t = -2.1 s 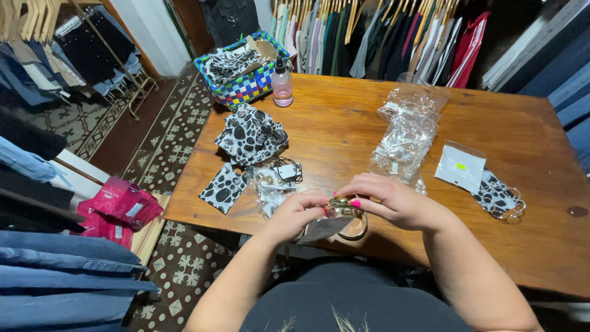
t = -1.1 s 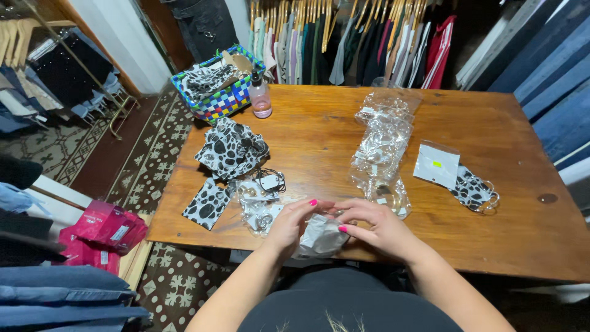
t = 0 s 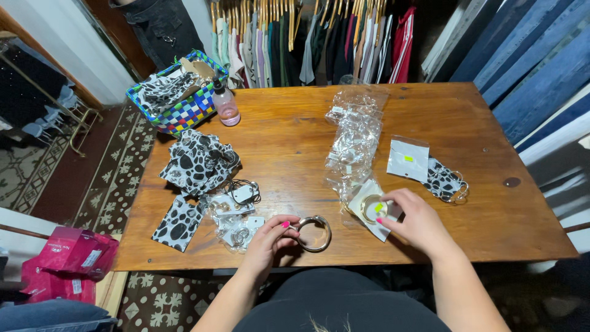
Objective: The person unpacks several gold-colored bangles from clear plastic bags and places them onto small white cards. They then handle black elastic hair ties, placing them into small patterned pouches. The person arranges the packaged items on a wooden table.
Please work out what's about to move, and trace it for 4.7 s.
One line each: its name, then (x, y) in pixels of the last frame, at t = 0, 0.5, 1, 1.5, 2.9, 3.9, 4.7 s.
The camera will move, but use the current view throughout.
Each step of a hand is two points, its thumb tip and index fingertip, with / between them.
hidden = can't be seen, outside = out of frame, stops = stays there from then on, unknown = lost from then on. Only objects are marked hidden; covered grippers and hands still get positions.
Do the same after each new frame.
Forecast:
wide gold bangle: (373, 208) (352, 201) stops
clear bangle bag with white card: (373, 209) (353, 203) stops
empty clear bag with white card: (407, 159) (407, 159) (397, 154) (318, 225) (464, 134) stops
thin beaded wire bangles: (454, 187) (454, 187) (454, 187) (454, 187) (452, 178) (328, 250) (339, 252)
left hand: (288, 224)/(298, 221) (285, 227)/(294, 224) (282, 231)/(292, 228) (307, 233)/(312, 221) (299, 237)/(308, 234) (318, 244)/(326, 243) (329, 249)/(330, 235)
right hand: (380, 220)/(382, 204) (376, 206)/(375, 198) (405, 164)/(403, 162) (335, 241)/(329, 240) (463, 164)/(465, 161) (320, 279)/(311, 227) (328, 276)/(326, 231)

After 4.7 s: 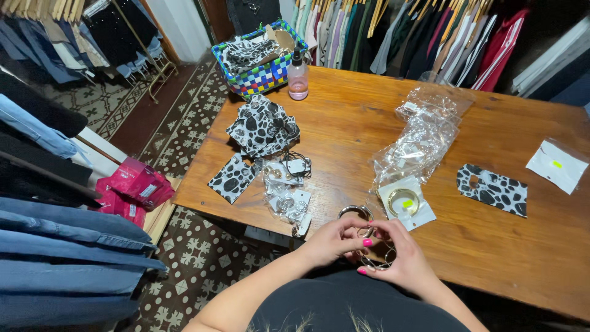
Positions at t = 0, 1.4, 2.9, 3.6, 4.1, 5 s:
empty clear bag with white card: (557, 165) (557, 165) (459, 185) (357, 189) (353, 196) (356, 191)
thin beaded wire bangles: (375, 249) (497, 187) (515, 204) (407, 215) (376, 228) (384, 224)
left hand: (369, 243)/(372, 229) (364, 214)/(365, 207) (387, 204)/(392, 195) (336, 201)/(353, 182) (344, 188)/(355, 177) (349, 206)/(343, 202)
right hand: (359, 268)/(369, 225) (486, 196)/(495, 172) (500, 230)/(490, 173) (390, 240)/(397, 187) (367, 248)/(368, 205) (369, 252)/(377, 204)

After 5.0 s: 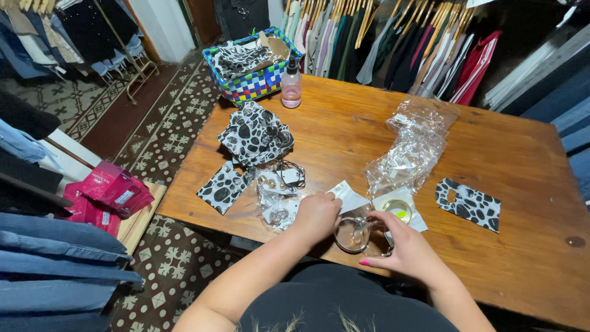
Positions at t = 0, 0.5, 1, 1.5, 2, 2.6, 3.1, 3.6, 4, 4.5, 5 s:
empty clear bag with white card: (347, 200) (348, 202) (347, 207) (347, 204) (320, 191) (336, 206) (367, 243) (442, 194) (507, 169) (492, 168) (492, 168)
thin beaded wire bangles: (378, 235) (367, 220) (365, 216) (365, 217) (511, 218) (550, 240) (558, 239) stops
left hand: (339, 216)/(334, 212) (337, 212)/(335, 207) (339, 217)/(339, 211) (338, 211)/(332, 208) (314, 201)/(314, 200) (329, 211)/(330, 210) (355, 238)/(358, 239) (336, 222)/(348, 220) (325, 225)/(334, 222) (333, 231)/(335, 223) (328, 234)/(331, 230)
right hand: (362, 263)/(369, 215) (356, 236)/(372, 198) (355, 229)/(372, 195) (358, 236)/(371, 207) (488, 218)/(511, 213) (506, 231)/(543, 228) (385, 247)/(386, 244) (449, 205)/(455, 201) (516, 180)/(521, 179) (408, 210)/(408, 201) (365, 222)/(364, 217)

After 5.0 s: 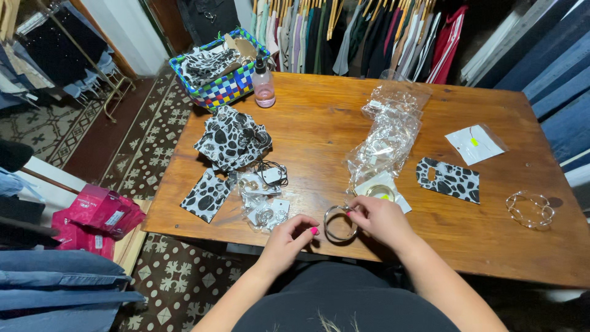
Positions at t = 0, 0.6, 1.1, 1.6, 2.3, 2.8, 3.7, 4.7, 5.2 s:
thick rounded metal bangle: (340, 224) (406, 183) stops
black and white patterned pouch: hidden hidden hidden hidden (239, 130) (272, 178) (243, 196) (307, 206) (305, 209)
left hand: (316, 231)/(319, 227) (295, 225)/(299, 218) (242, 208)/(239, 194) (239, 182)/(238, 170) (231, 130)/(230, 124) (260, 201)/(269, 199) (229, 207)/(235, 201) (308, 211)/(308, 194) (302, 213)/(300, 198)
right hand: (352, 214)/(352, 209) (422, 185)/(421, 184) (432, 184)/(432, 181) (427, 184)/(427, 182) (428, 185)/(429, 183) (371, 202)/(371, 194) (286, 236)/(289, 231) (324, 211)/(326, 211) (316, 214)/(322, 216)

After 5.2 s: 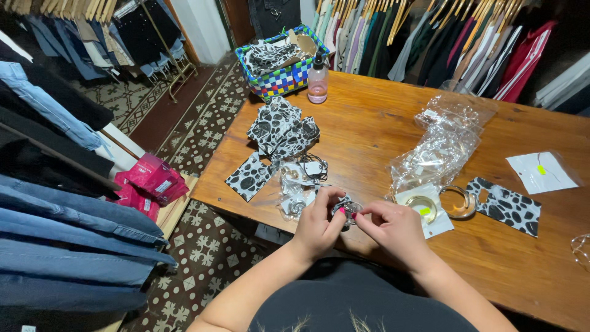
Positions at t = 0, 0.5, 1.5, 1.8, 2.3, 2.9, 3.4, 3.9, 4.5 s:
black and white patterned pouch: (345, 207) (334, 196) (328, 223) (335, 221) (341, 220) (344, 223) (343, 225) (342, 215) (346, 214)
black elastic cords on white card: (313, 168) (313, 168) (310, 163) (331, 150) (358, 160) (353, 159) (354, 153) (381, 153) (363, 194)
left hand: (342, 210)/(342, 196) (351, 217)/(355, 214) (320, 219)/(318, 212) (328, 215)/(326, 207) (336, 209)/(334, 197) (337, 212)/(337, 202) (340, 213)/(339, 205) (340, 201)/(338, 198) (348, 199)/(343, 199)
right hand: (356, 214)/(361, 218) (356, 218)/(360, 221) (317, 157)/(313, 157) (329, 129)/(329, 130) (354, 147)/(347, 136) (365, 173)/(363, 151) (363, 162)/(364, 146) (395, 162)/(394, 147) (374, 198)/(372, 185)

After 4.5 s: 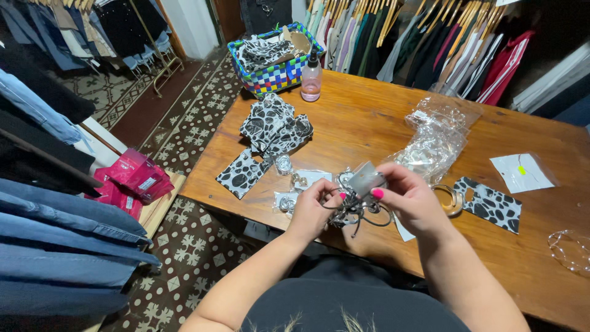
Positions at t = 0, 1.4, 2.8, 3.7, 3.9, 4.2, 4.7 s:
black and white patterned pouch: (341, 210) (323, 190) (352, 195) (343, 198) (345, 200) (348, 200) (348, 208)
black elastic cords on white card: (364, 189) (367, 214) (392, 209) (382, 210) (383, 210) (386, 198) (358, 208)
left hand: (343, 195)/(338, 195) (362, 201)/(362, 199) (349, 194)/(343, 196) (341, 193)/(336, 183) (343, 197)/(341, 192) stops
right hand: (371, 194)/(369, 181) (366, 210)/(363, 206) (397, 205)/(396, 203) (390, 204)/(386, 189) (388, 199)/(382, 192) (397, 192)/(400, 180) (360, 209)/(364, 206)

